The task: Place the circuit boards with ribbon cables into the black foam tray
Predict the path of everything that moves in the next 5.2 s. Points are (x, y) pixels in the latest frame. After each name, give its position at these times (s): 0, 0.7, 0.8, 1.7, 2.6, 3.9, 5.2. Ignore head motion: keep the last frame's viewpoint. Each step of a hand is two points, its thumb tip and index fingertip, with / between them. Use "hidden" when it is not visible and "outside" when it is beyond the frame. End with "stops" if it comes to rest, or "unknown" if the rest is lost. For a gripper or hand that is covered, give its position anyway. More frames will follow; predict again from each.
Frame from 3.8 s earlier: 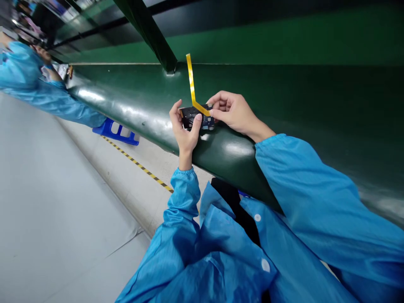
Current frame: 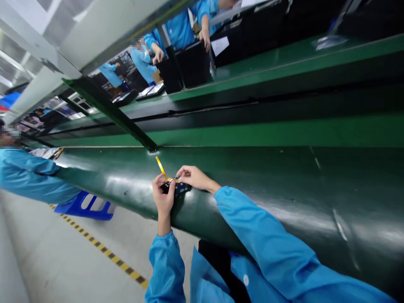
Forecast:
circuit board with yellow ribbon cable: (176, 187) (177, 187) (177, 187) (222, 157) (232, 164) (239, 162) (241, 164)
left hand: (172, 181)/(162, 175) (172, 179)/(163, 174) (172, 179)/(164, 173) (221, 151)/(210, 145) (240, 164)/(224, 145) (221, 152)/(236, 156) (228, 158)/(231, 158)
right hand: (177, 181)/(177, 178) (178, 181)/(178, 178) (178, 181)/(178, 178) (225, 174)/(223, 152) (236, 173)/(238, 166) (233, 182)/(244, 163) (234, 177)/(246, 154)

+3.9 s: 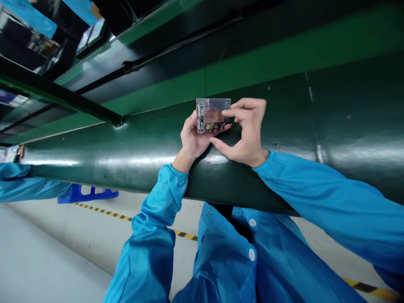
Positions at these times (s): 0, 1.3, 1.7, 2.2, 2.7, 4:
circuit board with yellow ribbon cable: (213, 114) (217, 116) (216, 119) (217, 124) stops
left hand: (190, 105)/(211, 108) (197, 111)/(205, 112) (200, 111)/(201, 118) (211, 119)/(204, 129) (210, 116)/(205, 126) (205, 122)/(208, 126)
right hand: (210, 141)/(219, 113) (212, 134)/(222, 100) (209, 136)/(222, 101) (206, 140)/(217, 105) (207, 140)/(215, 105) (207, 141)/(211, 105)

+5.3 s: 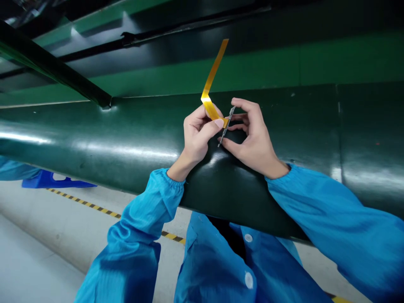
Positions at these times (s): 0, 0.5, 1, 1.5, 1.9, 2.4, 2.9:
left hand: (226, 117)/(213, 126) (224, 116)/(212, 127) (222, 117)/(208, 126) (219, 118)/(207, 126) (221, 119)/(210, 127) (219, 115)/(208, 126) (214, 108)/(205, 120)

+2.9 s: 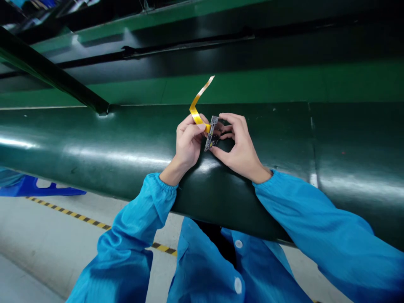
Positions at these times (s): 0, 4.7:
circuit board with yellow ribbon cable: (213, 134) (209, 124)
left hand: (206, 119)/(198, 129) (202, 116)/(197, 112)
right hand: (209, 149)/(214, 116) (217, 131)/(220, 119)

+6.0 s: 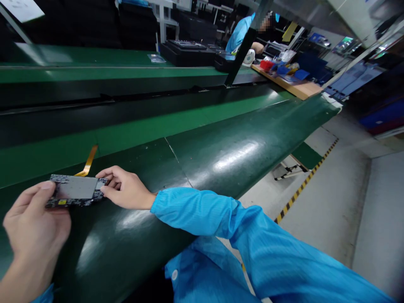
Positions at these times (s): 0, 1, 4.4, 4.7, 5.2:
circuit board with yellow ribbon cable: (76, 190) (78, 191) (80, 186) (84, 186) (88, 186)
left hand: (59, 188)/(48, 184) (61, 190)/(48, 183) (77, 173)/(67, 179) (61, 180)/(60, 186) (61, 181)/(58, 191)
right hand: (95, 191)/(92, 181) (94, 194)/(91, 183) (99, 190)/(97, 176) (106, 184)/(103, 173) (108, 182)/(107, 172)

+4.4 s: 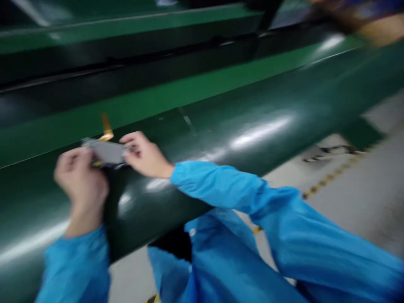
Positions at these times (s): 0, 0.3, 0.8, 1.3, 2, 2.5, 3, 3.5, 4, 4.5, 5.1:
circuit board with yellow ribbon cable: (107, 153) (111, 154) (114, 153) stops
left hand: (103, 141)/(95, 146) (91, 146)/(92, 152) (90, 147)/(91, 156) (87, 146)/(93, 156) (89, 148)/(94, 155) (89, 147)/(91, 156) (92, 148)/(93, 155) (86, 147)/(93, 157) (89, 145)/(91, 156) (85, 146)/(90, 156) (82, 146)/(92, 157)
right hand: (124, 157)/(120, 145) (129, 153)/(125, 142) (131, 151)/(129, 141) (131, 148)/(132, 139) (129, 144)/(132, 140) (130, 139)/(132, 140) (132, 140)/(133, 140) (131, 143)/(134, 140) (132, 144)/(132, 139) (131, 143)/(131, 140) (125, 140)/(130, 140)

